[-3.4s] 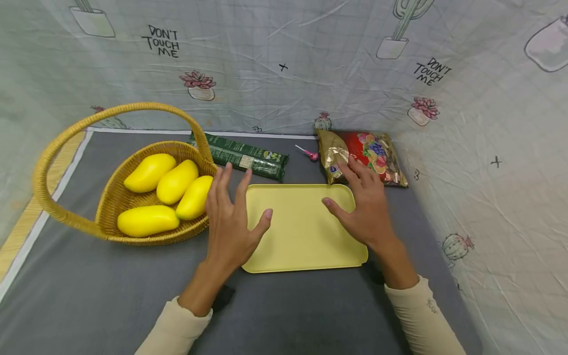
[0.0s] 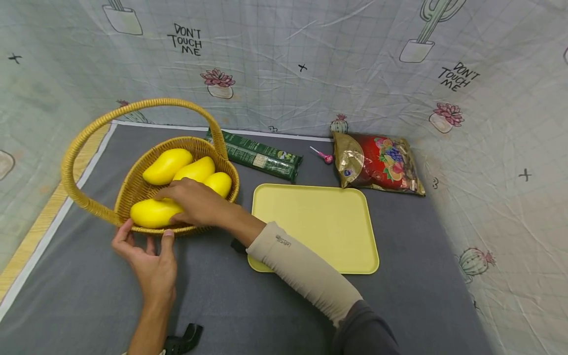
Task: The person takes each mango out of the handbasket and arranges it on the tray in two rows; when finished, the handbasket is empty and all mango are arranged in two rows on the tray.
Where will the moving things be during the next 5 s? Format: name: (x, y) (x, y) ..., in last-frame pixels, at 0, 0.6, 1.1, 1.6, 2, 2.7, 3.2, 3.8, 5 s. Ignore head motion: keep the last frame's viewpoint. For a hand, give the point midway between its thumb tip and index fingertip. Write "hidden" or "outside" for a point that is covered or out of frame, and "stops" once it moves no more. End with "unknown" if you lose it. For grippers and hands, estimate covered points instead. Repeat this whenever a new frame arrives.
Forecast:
yellow mango: (157, 213) (165, 198) (192, 186) (237, 178) (263, 182) (277, 193) stops
yellow mango: (215, 186) (215, 186) (215, 186) (215, 186) (215, 186) (215, 186) (215, 186) (215, 186) (199, 197)
right hand: (158, 211) (170, 198) (197, 185) (242, 179) (268, 183) (280, 194) (270, 191) (227, 184) (197, 194)

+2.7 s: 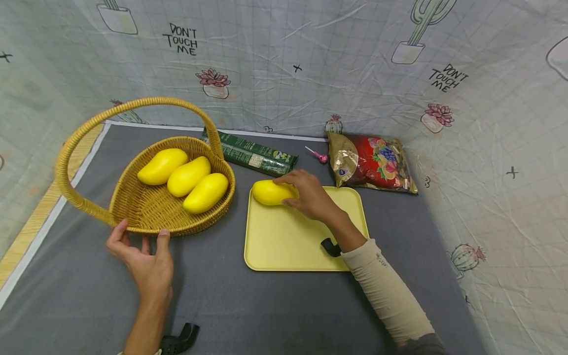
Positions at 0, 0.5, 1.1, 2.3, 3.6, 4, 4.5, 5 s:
yellow mango: (206, 193) (206, 193) (206, 193) (197, 194) (274, 174) (312, 178) (327, 193) (326, 197)
right hand: (276, 193) (266, 189) (223, 183) (193, 194) (272, 172) (310, 177) (324, 191) (324, 191)

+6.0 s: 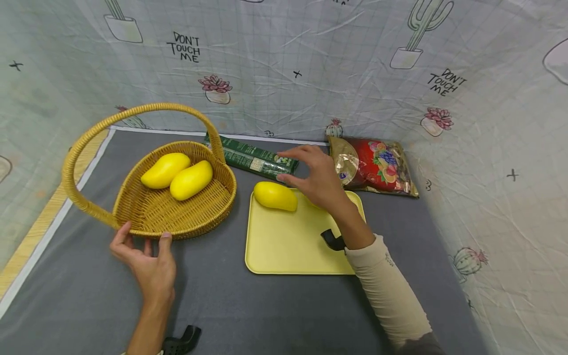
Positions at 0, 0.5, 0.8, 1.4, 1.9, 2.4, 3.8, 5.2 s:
yellow mango: (192, 180) (192, 180) (192, 180) (189, 181) (187, 185) (184, 188) (254, 211) (269, 231)
right hand: (277, 166) (218, 175) (194, 181) (179, 184) (181, 188) (178, 190) (248, 213) (241, 220)

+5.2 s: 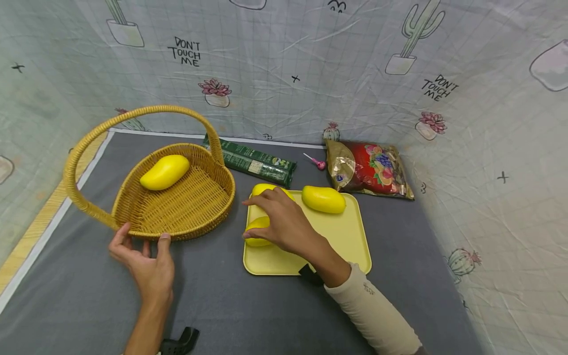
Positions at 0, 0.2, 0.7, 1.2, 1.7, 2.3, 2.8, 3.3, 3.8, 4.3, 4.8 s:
yellow mango: (165, 173) (165, 173) (165, 173) (165, 173) (161, 173) (160, 176) (169, 193) (171, 193) (193, 193) (235, 198) (285, 204)
right hand: (240, 221) (222, 217) (173, 202) (150, 186) (151, 179) (155, 180) (163, 193) (167, 194) (188, 194) (230, 200) (279, 207)

